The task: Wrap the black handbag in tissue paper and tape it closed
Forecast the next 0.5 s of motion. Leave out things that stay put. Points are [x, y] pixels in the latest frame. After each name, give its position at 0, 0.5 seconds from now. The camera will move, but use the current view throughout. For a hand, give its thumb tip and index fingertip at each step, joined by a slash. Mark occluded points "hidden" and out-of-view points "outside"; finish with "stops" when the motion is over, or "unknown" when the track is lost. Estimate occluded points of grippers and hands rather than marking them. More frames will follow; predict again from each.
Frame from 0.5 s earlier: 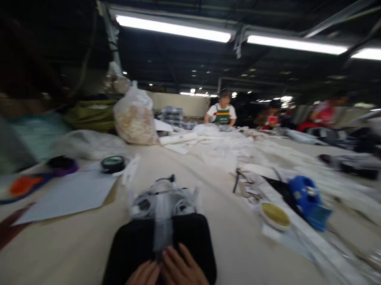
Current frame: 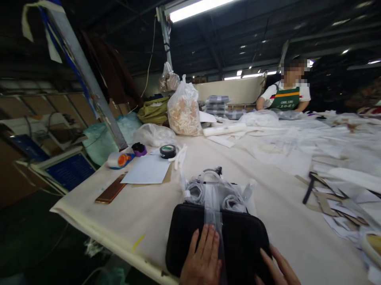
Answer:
left hand: [219, 258]/[217, 238] [216, 280]/[215, 253]

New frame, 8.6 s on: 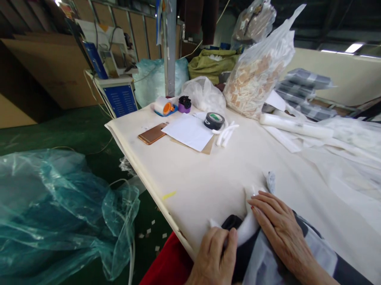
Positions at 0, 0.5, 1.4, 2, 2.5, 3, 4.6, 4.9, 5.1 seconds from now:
black handbag with tissue wrapping: [271, 257] [272, 247] [276, 247] outside outside outside [287, 284] [286, 282] [289, 284]
left hand: [234, 260]/[237, 231] [230, 253]/[237, 237] [227, 238]/[236, 248] [236, 222]/[238, 225] [248, 244]/[232, 225] [243, 236]/[232, 229] [241, 234]/[231, 221] stops
right hand: [254, 212]/[246, 203] [259, 216]/[252, 208] [257, 216]/[250, 210] [269, 208]/[254, 201] outside outside [330, 267]/[318, 235] [323, 255]/[311, 233] [322, 255]/[309, 240]

